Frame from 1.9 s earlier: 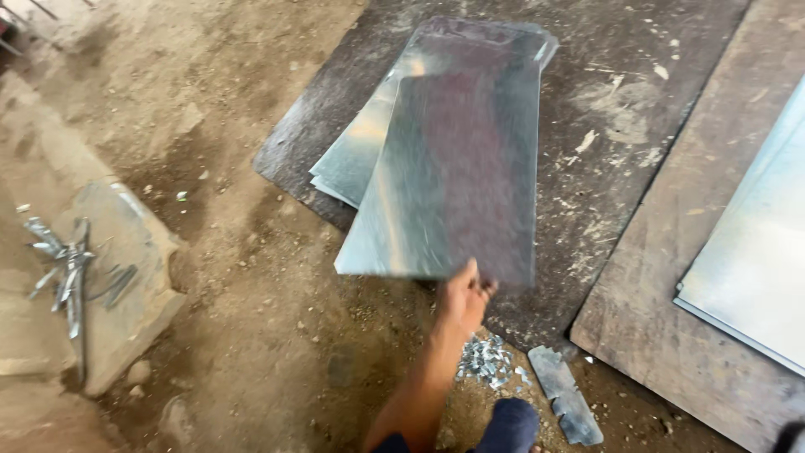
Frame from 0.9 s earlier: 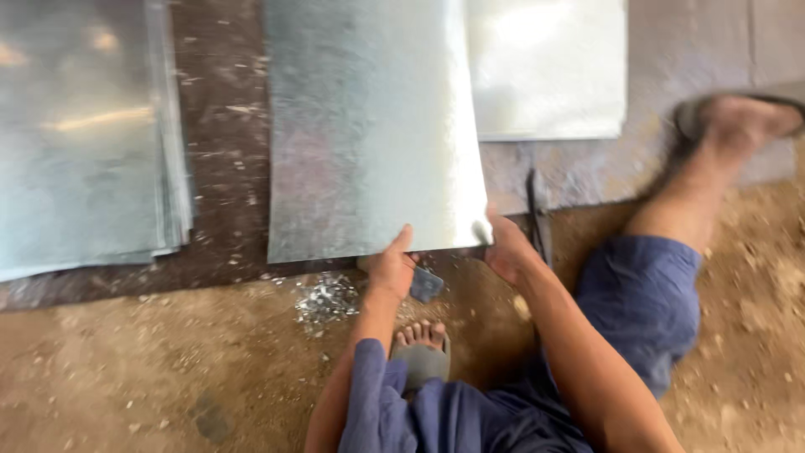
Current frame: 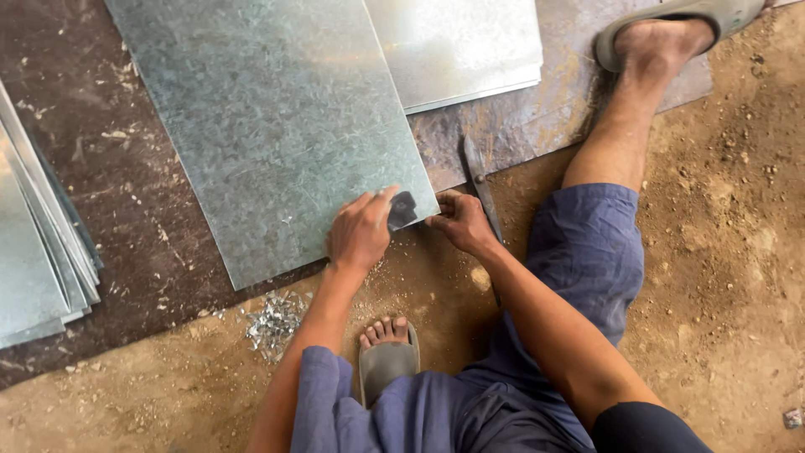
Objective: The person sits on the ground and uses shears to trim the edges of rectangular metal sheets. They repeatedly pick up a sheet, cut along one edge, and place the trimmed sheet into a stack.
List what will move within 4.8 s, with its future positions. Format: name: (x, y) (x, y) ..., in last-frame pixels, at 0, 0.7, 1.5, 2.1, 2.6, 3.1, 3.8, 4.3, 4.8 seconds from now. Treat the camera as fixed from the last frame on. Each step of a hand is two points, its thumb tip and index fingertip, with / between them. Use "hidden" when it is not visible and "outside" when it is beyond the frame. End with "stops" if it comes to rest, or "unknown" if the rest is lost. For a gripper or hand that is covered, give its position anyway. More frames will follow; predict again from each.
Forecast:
long dark metal shears: (482, 195) (482, 195) (482, 195) (482, 195) (482, 195) (482, 195) (484, 213) (484, 212) (460, 271)
left hand: (387, 209)/(395, 192) (307, 271)/(301, 257) (400, 235)/(402, 214) (400, 231)/(402, 215) (399, 234)/(402, 218) (434, 249)/(420, 230) (406, 221)/(405, 215) (408, 219)/(408, 209) (411, 215)/(417, 212)
right hand: (425, 219)/(425, 200) (427, 221)/(427, 205) (431, 220)/(432, 208) (430, 219)/(432, 208) (431, 217)/(433, 206) (428, 208)/(434, 211) (481, 257)/(500, 255) (475, 267)/(479, 286) (464, 323)/(462, 336)

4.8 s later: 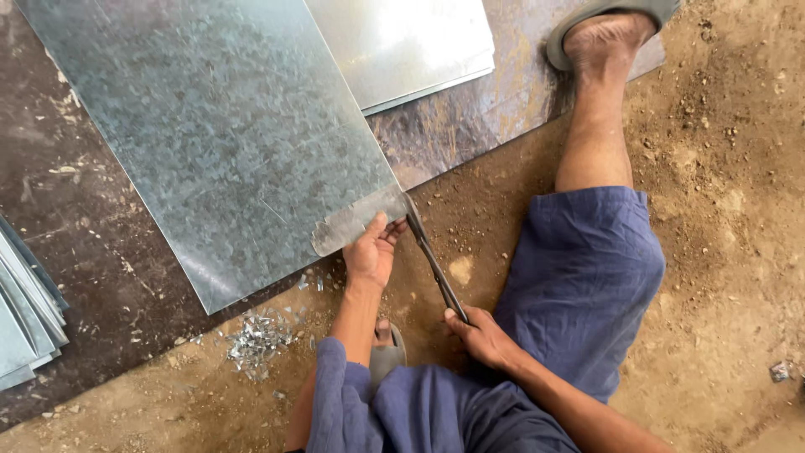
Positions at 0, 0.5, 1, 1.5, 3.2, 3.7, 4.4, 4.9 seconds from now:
rectangular galvanized metal sheet: (211, 113) (212, 117) (219, 124) (219, 125) (202, 120) (230, 116) (225, 133) (226, 119)
small notched metal template: (360, 220) (359, 221) (351, 217) (345, 215) (204, 234) (212, 235) stops
long dark metal shears: (435, 267) (432, 261) (431, 261) (430, 264) (354, 255) (359, 263) (332, 259) (329, 296)
left hand: (381, 216)/(387, 212) (382, 217)/(386, 214) (368, 211)/(379, 210) (353, 211)/(375, 204) (198, 237)/(200, 239) (210, 237)/(212, 246) stops
right hand: (447, 317)/(448, 331) (443, 303)/(463, 323) (437, 300)/(445, 317) (434, 294)/(451, 315) (367, 257)/(380, 258) (407, 271)/(412, 258) (375, 261)/(410, 256) (374, 315)/(391, 324)

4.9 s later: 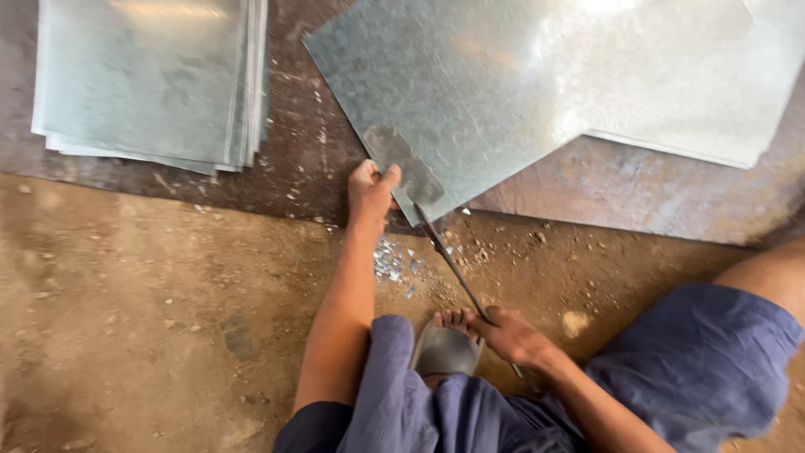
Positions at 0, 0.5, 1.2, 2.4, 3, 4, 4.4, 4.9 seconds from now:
rectangular galvanized metal sheet: (484, 76) (534, 40) (567, 58) (534, 85) (602, 63) (508, 47) (506, 44) (520, 45)
small notched metal template: (404, 165) (474, 182) (503, 198) (484, 235) (485, 287) (503, 295) (520, 265) (546, 221)
long dark metal shears: (459, 277) (608, 232) (630, 246) stops
left hand: (399, 166)/(393, 173) (462, 183)/(456, 176) (497, 200)/(493, 191) (478, 244)/(483, 237) (481, 225)/(498, 164) (508, 279)/(504, 267) (549, 196)/(555, 183) (524, 214)/(542, 186)
right hand: (475, 317)/(480, 334) (568, 242)/(559, 242) (554, 241)/(552, 242) (547, 252)/(542, 246) (619, 237)/(621, 229) (557, 229)/(552, 239) (561, 232)/(565, 227) (548, 246)/(562, 230)

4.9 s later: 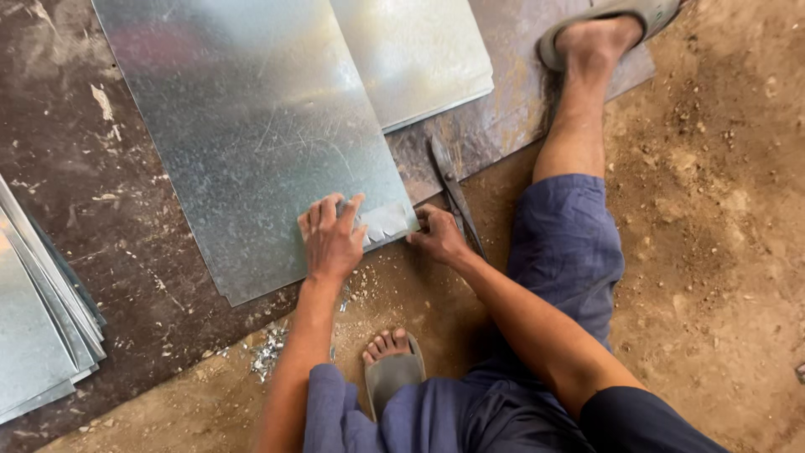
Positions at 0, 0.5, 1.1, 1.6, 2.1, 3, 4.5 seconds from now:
rectangular galvanized metal sheet: (258, 113) (261, 136) stops
long dark metal shears: (455, 199) (455, 199) (455, 199) (455, 199) (455, 199) (470, 230) (446, 259)
left hand: (364, 228)/(358, 200) (379, 253)/(382, 234) (378, 255)/(383, 239) (417, 271)/(396, 251) (394, 237)/(391, 227) (401, 229)/(405, 227) (401, 215)/(402, 218)
right hand: (405, 236)/(407, 217) (409, 239)/(409, 223) (408, 237)/(407, 224) (407, 227)/(412, 231) (414, 225)/(414, 226) (459, 282)/(462, 303) (453, 303)/(450, 314)

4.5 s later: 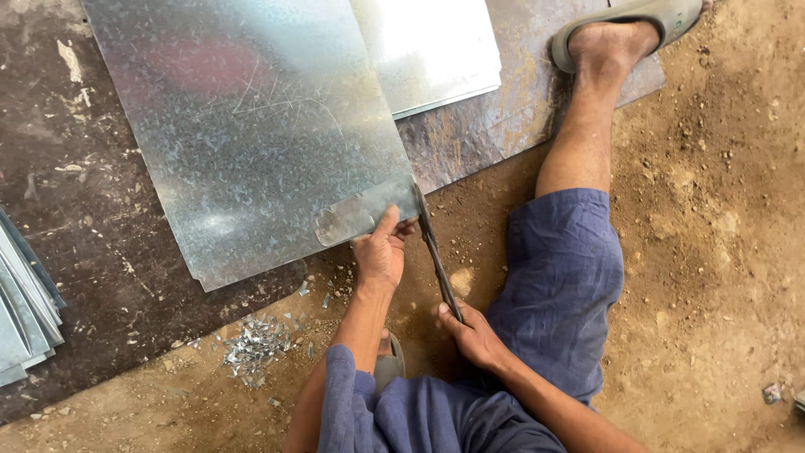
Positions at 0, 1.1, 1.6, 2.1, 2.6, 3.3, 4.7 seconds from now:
rectangular galvanized metal sheet: (252, 113) (225, 121) (254, 108) (237, 127) (237, 135) (240, 128) (349, 122)
small notched metal template: (365, 211) (315, 211) (217, 236) (209, 236) (208, 237) (210, 236) (356, 227)
long dark metal shears: (436, 260) (439, 280) (409, 265) (359, 270) (344, 269) (327, 284) (449, 210)
left hand: (393, 211)/(395, 214) (356, 196)/(353, 204) (242, 240)/(227, 237) (225, 238)/(219, 254) (225, 239)/(219, 255) (225, 236)/(216, 256) (367, 232)/(362, 234)
right hand: (440, 306)/(436, 316) (454, 331)/(437, 328) (434, 306)/(424, 296) (392, 284)/(406, 277) (378, 275)/(395, 273) (369, 300)/(399, 301) (437, 245)/(433, 248)

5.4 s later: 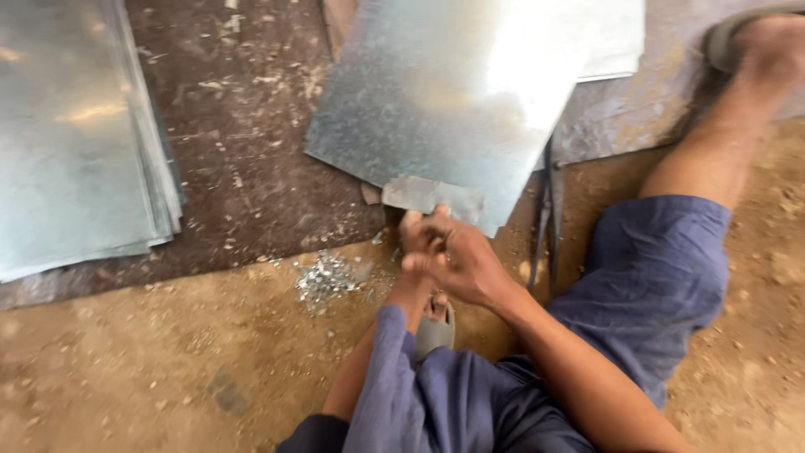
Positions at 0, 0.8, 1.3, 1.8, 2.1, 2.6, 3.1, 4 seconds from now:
rectangular galvanized metal sheet: (459, 76) (472, 51) (504, 45) outside outside stops
small notched metal template: (433, 200) (359, 256) (343, 258) stops
rectangular galvanized metal sheet: (63, 132) (63, 132) (63, 132) (63, 132) (63, 132) (63, 132) (63, 132) outside
left hand: (444, 200)/(443, 208) (372, 259)/(370, 282) (393, 186)/(392, 192) (439, 62)/(452, 74) (455, 137)/(458, 145) (118, 184)/(56, 184) (114, 213)/(90, 215) (159, 184)/(160, 218)
right hand: (433, 250)/(429, 239) (485, 213)/(479, 213) (557, 238)/(548, 242) (666, 40)/(683, 34) (644, 93)/(645, 86) (497, 255)/(492, 257) (488, 258)/(485, 259) (514, 261)/(509, 264)

